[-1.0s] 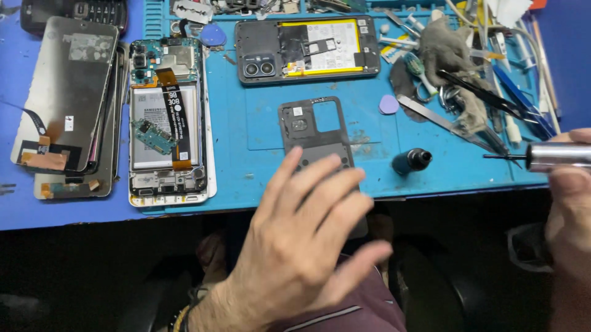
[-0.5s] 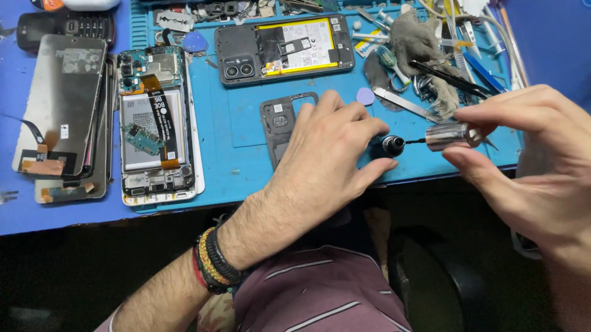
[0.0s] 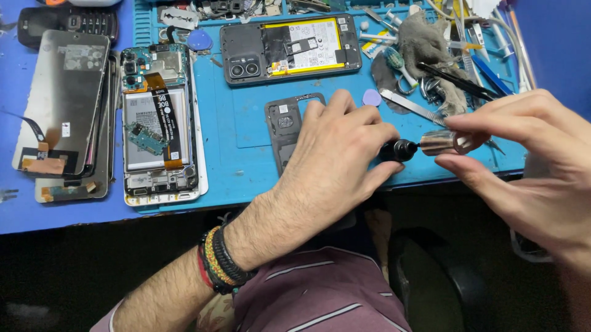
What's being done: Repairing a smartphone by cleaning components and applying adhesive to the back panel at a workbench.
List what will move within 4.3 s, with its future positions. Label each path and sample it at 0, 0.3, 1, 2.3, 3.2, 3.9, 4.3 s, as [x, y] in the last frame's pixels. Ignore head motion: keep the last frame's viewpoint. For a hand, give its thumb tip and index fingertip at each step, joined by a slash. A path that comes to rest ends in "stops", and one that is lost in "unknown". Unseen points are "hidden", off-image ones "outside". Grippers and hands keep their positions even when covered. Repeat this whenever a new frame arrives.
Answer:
small black bottle: [395, 150] [397, 154] [427, 178] outside [363, 293] [375, 278] hidden
silver cap with applicator brush: [445, 143] [429, 149] [472, 170] outside [381, 281] [399, 265] [390, 265]
left hand: [394, 171]/[391, 143] [399, 172]/[396, 147] [419, 198]/[430, 159] outside [385, 286]/[364, 271] [382, 289]/[377, 261] [381, 264]/[377, 269]
right hand: [442, 155]/[462, 113] [433, 161]/[435, 125] [468, 184]/[472, 147] outside [392, 261]/[399, 278] [400, 244]/[421, 276] [387, 262]/[405, 266]

